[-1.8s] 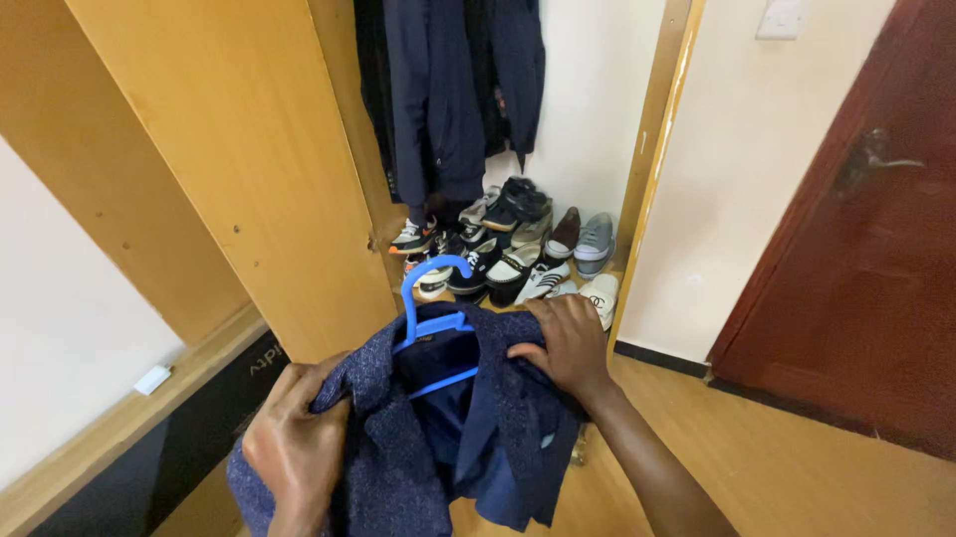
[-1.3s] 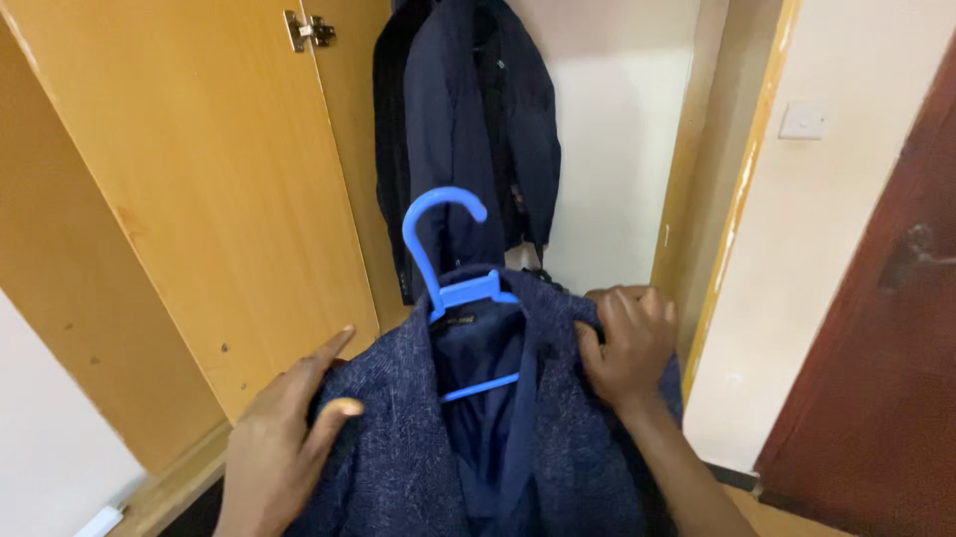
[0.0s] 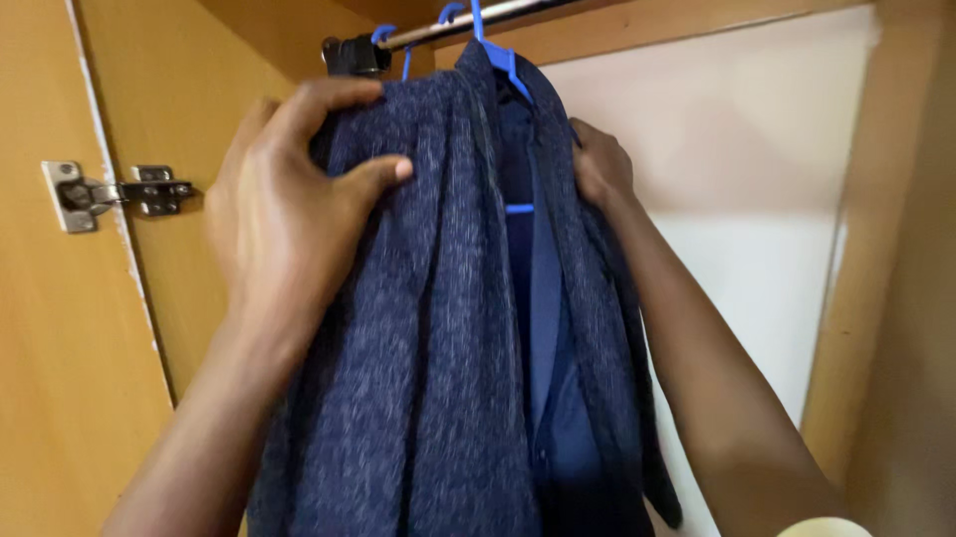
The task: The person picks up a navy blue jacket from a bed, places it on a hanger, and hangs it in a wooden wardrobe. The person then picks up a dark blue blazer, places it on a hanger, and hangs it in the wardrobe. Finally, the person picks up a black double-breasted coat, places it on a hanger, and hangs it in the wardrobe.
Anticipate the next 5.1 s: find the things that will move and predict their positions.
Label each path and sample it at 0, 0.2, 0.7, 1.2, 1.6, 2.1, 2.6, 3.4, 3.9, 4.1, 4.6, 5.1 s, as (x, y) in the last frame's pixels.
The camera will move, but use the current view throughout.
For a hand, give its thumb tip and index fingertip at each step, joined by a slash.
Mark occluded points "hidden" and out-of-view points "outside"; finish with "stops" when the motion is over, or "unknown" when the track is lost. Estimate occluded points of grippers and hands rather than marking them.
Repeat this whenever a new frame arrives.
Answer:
navy speckled blazer: (456, 313) (455, 299) (462, 318) (428, 329) (472, 338) (453, 348) (443, 342) (464, 344) (438, 366) (424, 379) (406, 374) (439, 380)
plain blue blazer: (550, 343) (547, 319) (551, 344) (548, 345) (602, 348) (555, 363) (569, 352) (575, 351) (519, 356) (511, 378) (492, 385) (492, 385)
blue plastic hanger: (500, 63) (509, 65) (527, 132) (535, 188) stops
left hand: (406, 166)/(360, 88) (429, 165)/(404, 104) (428, 195)/(420, 149) (522, 468)/(512, 424) (641, 417)/(623, 362) (669, 396)/(662, 358) (673, 536)/(649, 494) (617, 479)/(599, 443) (562, 528)/(564, 505) outside/(549, 527) (419, 501)/(421, 466) outside
right hand: (564, 134)/(562, 133) (561, 122)/(560, 116) (574, 168)/(579, 168) (623, 383)/(636, 381) (823, 408)/(830, 410) (696, 457)/(719, 455) (728, 463)/(746, 465) outside/(696, 514) (567, 536)/(584, 496) (549, 511)/(563, 503) (562, 536)/(570, 523) (564, 503)/(541, 501)

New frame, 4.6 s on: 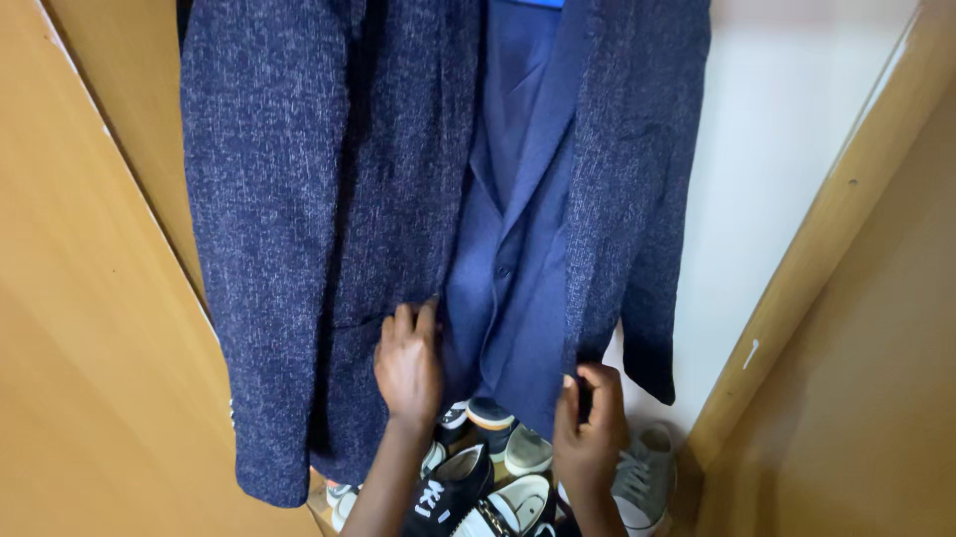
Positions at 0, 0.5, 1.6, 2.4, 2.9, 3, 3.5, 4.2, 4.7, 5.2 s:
navy speckled blazer: (418, 201) (456, 212) (436, 189) (467, 189) (458, 197) (463, 198) (470, 202) (460, 200) (428, 202) (456, 199)
plain blue blazer: (515, 224) (515, 224) (568, 183) (626, 203) (615, 226) (614, 225) (598, 244) (591, 251) (564, 245) (596, 235)
left hand: (429, 330)/(433, 298) (528, 404)/(546, 384) (535, 301)/(493, 274) (560, 299)/(543, 287) (565, 335)/(560, 316) (555, 324)/(551, 300) (537, 328)/(538, 301) (523, 339)/(513, 300) (516, 351)/(503, 315) (539, 361)/(544, 339)
right hand: (569, 379)/(580, 369) (574, 346)/(550, 341) (602, 300)/(662, 281) (667, 343)/(663, 337) (687, 317)/(661, 334) (680, 301)/(674, 289) (656, 336)/(624, 349) (638, 387)/(620, 372) (616, 333)/(581, 346) (633, 308)/(630, 292)

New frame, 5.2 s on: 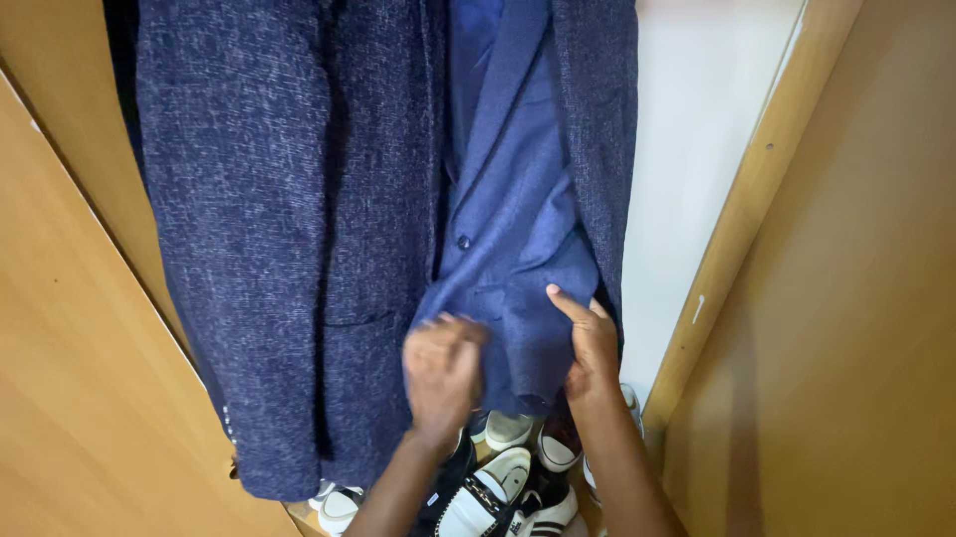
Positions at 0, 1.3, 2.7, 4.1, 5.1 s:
plain blue blazer: (511, 224) (522, 235) (514, 233) (529, 222) (518, 206)
left hand: (476, 345)/(478, 323) (511, 323)/(500, 307) (510, 356)/(526, 340) (553, 360)/(560, 348) (504, 358)/(501, 313)
right hand: (554, 289)/(552, 277) (555, 293)/(560, 284) (554, 323)/(552, 305) (567, 325)/(578, 329) (516, 368)/(537, 320)

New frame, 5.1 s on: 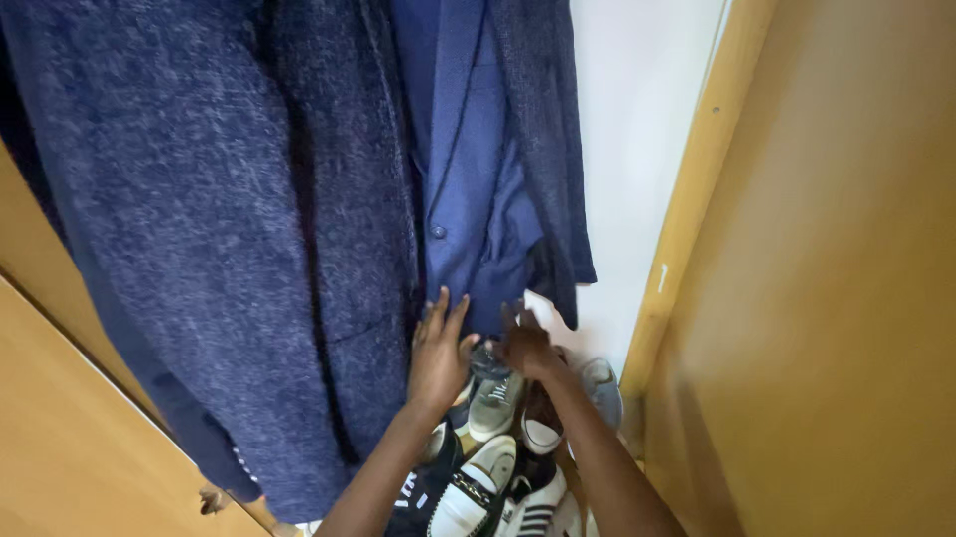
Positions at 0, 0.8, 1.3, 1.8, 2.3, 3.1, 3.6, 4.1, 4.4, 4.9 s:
navy speckled blazer: (344, 201) (307, 242) (177, 297) (162, 297) (190, 251) (314, 211) (317, 215) (317, 219) (325, 223) (328, 226)
plain blue blazer: (471, 186) (445, 199) (347, 257) (332, 271) (343, 267) (435, 247) (439, 238) (444, 245) (445, 243) (461, 247)
left hand: (478, 342)/(470, 298) (199, 489)/(205, 473) (210, 468)/(126, 441) (241, 396)/(238, 363) (218, 449)/(225, 378) (348, 395)/(356, 349) (347, 403)/(355, 363) (347, 410)/(353, 378) (363, 421)/(368, 393) (396, 434)/(401, 413)
right hand: (491, 348)/(506, 298) (422, 341)/(421, 327) outside (303, 388)/(311, 379) (276, 536)/(272, 500) (492, 316)/(481, 312) (429, 329)/(413, 309) (411, 354)/(410, 339) (413, 321)/(430, 314) (428, 338)/(443, 298)

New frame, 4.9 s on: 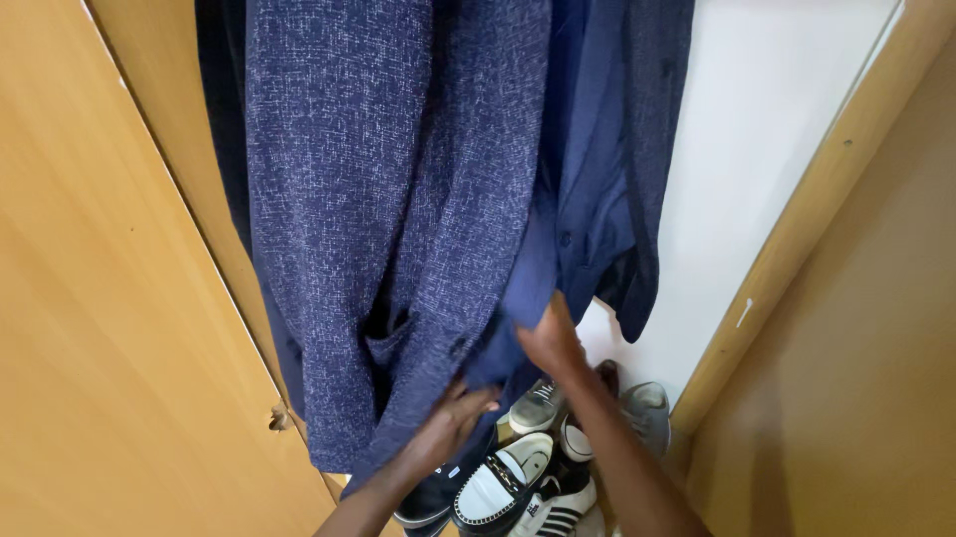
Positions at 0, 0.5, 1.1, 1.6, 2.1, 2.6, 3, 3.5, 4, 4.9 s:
navy speckled blazer: (448, 194) (465, 198) (470, 207) (466, 193) (472, 188) (451, 181) (467, 181) (419, 187) (386, 197) (412, 190)
plain blue blazer: (568, 231) (591, 248) (608, 266) (600, 241) (622, 230) (606, 225) (629, 193) (584, 160) (543, 177) (552, 160)
left hand: (487, 402)/(494, 383) (494, 428)/(496, 404) (503, 421)/(492, 383) (503, 395)/(486, 352) (500, 408)/(501, 379) (524, 416)/(506, 380) (573, 439)/(542, 397) (613, 229)/(584, 183) (564, 240)/(552, 233) (572, 279)/(562, 243)
right hand: (516, 317)/(536, 280) (517, 343)/(501, 321) (525, 333)/(517, 324) (555, 355)/(557, 372) (527, 374)/(520, 360) (532, 322)/(532, 316) (661, 237)/(710, 232) (641, 266)/(680, 249) (600, 249)/(593, 244) (645, 261)/(665, 260)

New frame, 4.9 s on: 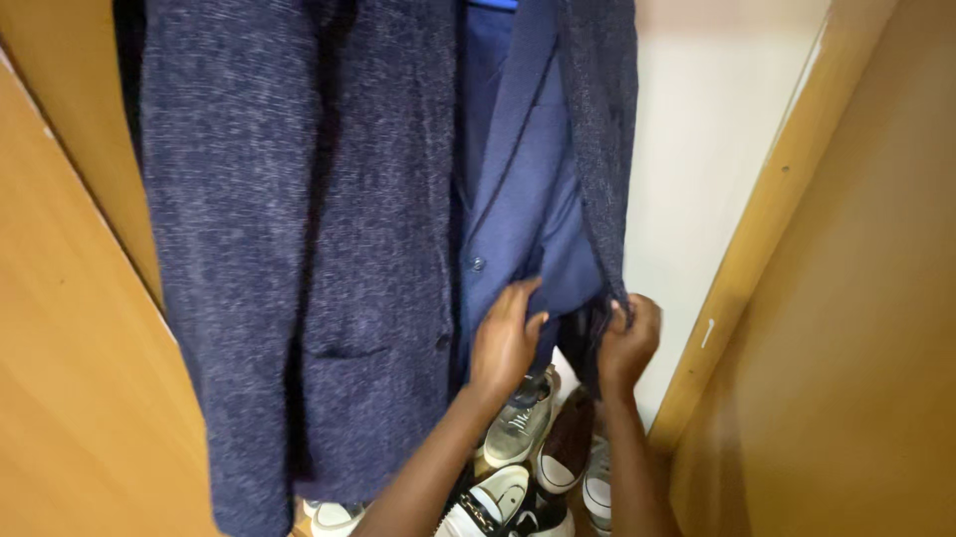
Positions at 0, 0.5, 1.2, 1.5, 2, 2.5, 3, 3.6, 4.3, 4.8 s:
navy speckled blazer: (388, 224) (374, 211) (401, 224) (393, 221) (381, 223) (416, 218) (414, 225) (437, 241) (421, 232) (380, 244)
plain blue blazer: (520, 209) (460, 137) (460, 137) (460, 137) (460, 137) (460, 137) (460, 137) (501, 152) (498, 119) (400, 144)
left hand: (543, 316)/(534, 281) (393, 330)/(394, 296) (422, 341)/(430, 332) (453, 347)/(460, 338) (469, 337)/(472, 325) (493, 328)/(492, 319) (389, 366)/(315, 351) (400, 407)/(359, 394) (392, 438)/(349, 441) (449, 355)/(454, 305)
right hand: (613, 298)/(632, 298) (514, 342)/(528, 342) (444, 353)/(453, 346) (474, 346)/(479, 341) (492, 345)/(492, 339) (505, 342)/(510, 336) (484, 370)/(514, 354) (530, 371)/(538, 369) (545, 387)/(540, 390) (384, 338)/(425, 291)

